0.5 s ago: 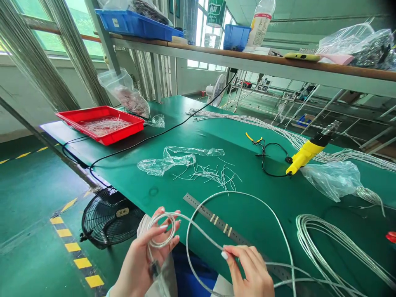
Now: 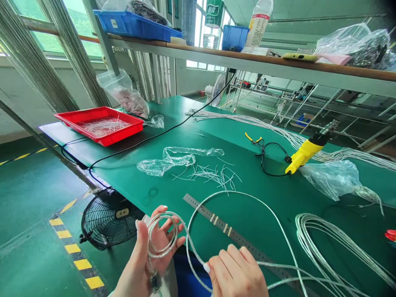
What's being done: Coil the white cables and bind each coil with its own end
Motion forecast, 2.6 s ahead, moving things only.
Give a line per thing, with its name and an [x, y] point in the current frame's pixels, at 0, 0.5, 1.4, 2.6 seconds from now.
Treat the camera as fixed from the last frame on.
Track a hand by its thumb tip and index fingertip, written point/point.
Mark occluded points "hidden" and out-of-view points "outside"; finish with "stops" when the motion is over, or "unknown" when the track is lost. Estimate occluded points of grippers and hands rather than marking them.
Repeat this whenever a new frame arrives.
white cable with USB plug: [162, 234] [175, 242] [157, 241] [190, 264]
left hand: [144, 217]/[163, 209] [175, 223]/[184, 227] [166, 231]/[167, 220] [195, 250]/[195, 229]

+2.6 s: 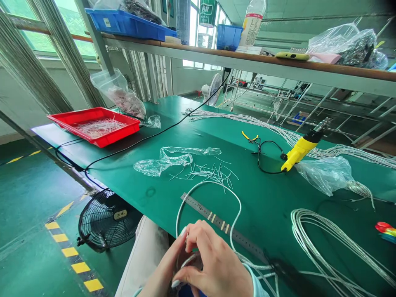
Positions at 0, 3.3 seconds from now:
white cable with USB plug: [187, 262] [80, 238]
left hand: [192, 248]/[192, 228] [95, 235]/[94, 215]
right hand: [172, 274]/[188, 253] [271, 219]/[268, 222]

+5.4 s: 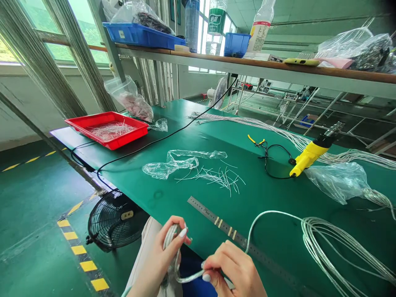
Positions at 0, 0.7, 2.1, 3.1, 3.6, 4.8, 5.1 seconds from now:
white cable with USB plug: [173, 246] [189, 255] [149, 231] [181, 245] [191, 254] [176, 253] [159, 234]
left hand: [188, 226]/[183, 229] [202, 260]/[203, 250] [160, 219]/[154, 212] [191, 232]/[195, 222] [186, 231]/[200, 224] [179, 247]/[184, 223] [165, 234]/[163, 208]
right hand: [208, 272]/[206, 272] [200, 244]/[201, 248] [229, 242]/[223, 241] unknown

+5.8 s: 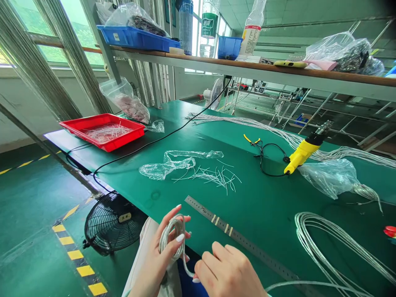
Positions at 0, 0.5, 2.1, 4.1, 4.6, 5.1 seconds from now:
white cable with USB plug: [173, 239] [168, 241] [192, 253] hidden [110, 232] [134, 220]
left hand: [184, 229]/[178, 208] [180, 230]/[172, 216] [206, 272]/[203, 245] unknown
right hand: [205, 256]/[207, 276] [206, 267]/[212, 280] [197, 212]/[198, 222] unknown

